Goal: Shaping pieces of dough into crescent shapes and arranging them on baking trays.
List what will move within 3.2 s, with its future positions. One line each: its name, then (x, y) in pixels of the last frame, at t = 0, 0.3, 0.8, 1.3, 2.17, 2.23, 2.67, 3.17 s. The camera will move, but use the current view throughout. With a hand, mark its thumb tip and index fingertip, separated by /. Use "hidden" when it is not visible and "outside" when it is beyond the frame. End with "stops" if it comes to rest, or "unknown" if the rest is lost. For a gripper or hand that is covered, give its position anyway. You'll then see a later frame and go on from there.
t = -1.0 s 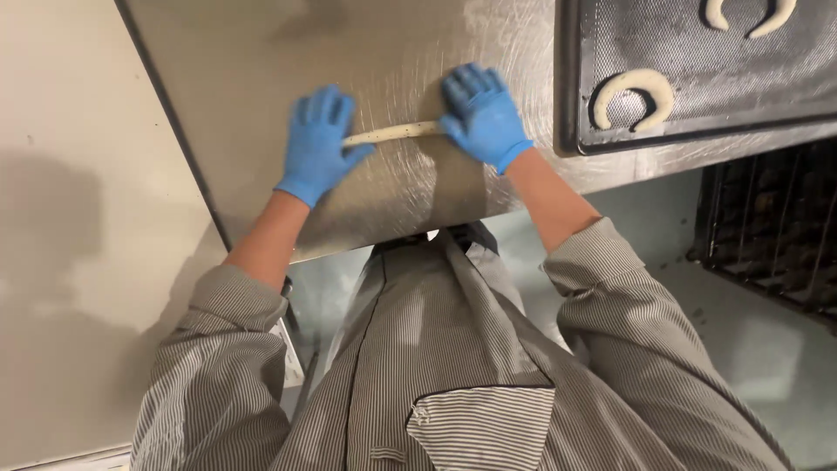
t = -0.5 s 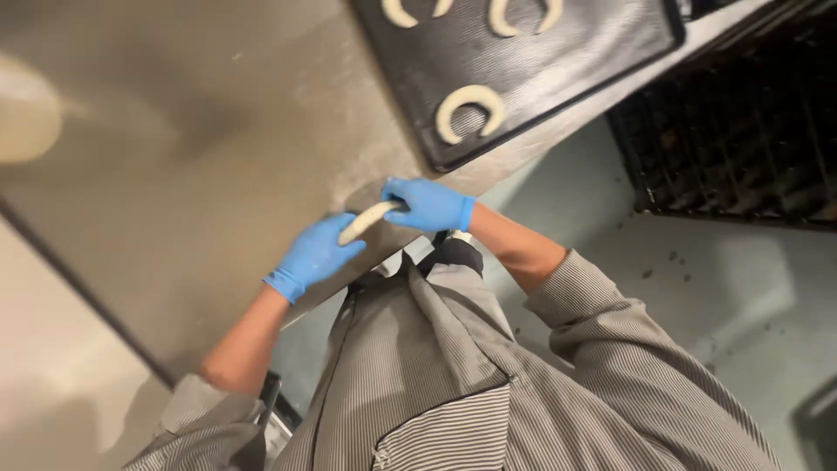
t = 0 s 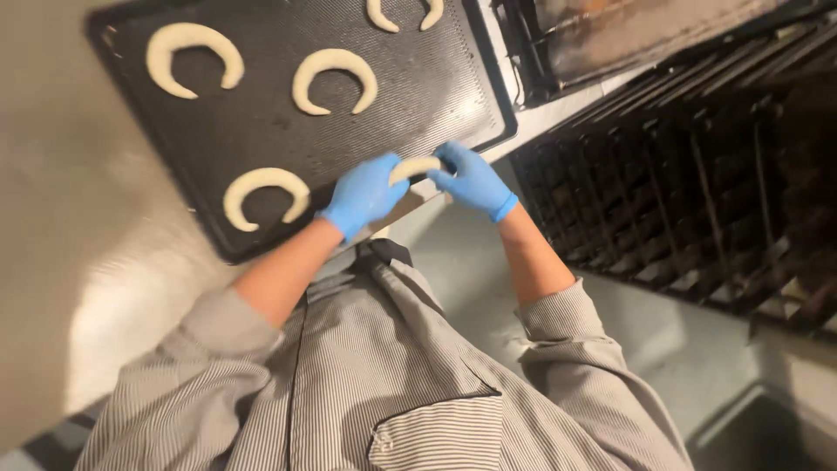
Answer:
rolled dough piece: (416, 165) (466, 107) (467, 106) (466, 107) (455, 114) (448, 116) (424, 116) (488, 139)
black perforated baking tray: (311, 102) (311, 102) (311, 102) (311, 102) (334, 102) (325, 105) (310, 106) (332, 76)
left hand: (407, 182)/(398, 174) (453, 114)/(446, 111) (432, 132)/(442, 118) (452, 157)/(452, 152) (278, 180)/(238, 168) (244, 204)/(204, 206) (167, 233)/(164, 194) outside/(20, 105)
right hand: (430, 176)/(434, 165) (477, 112)/(484, 102) (503, 132)/(492, 120) (494, 146)/(496, 142) (528, 133)/(539, 116) (517, 141)/(522, 126) (492, 153)/(487, 124) (532, 196)/(539, 170)

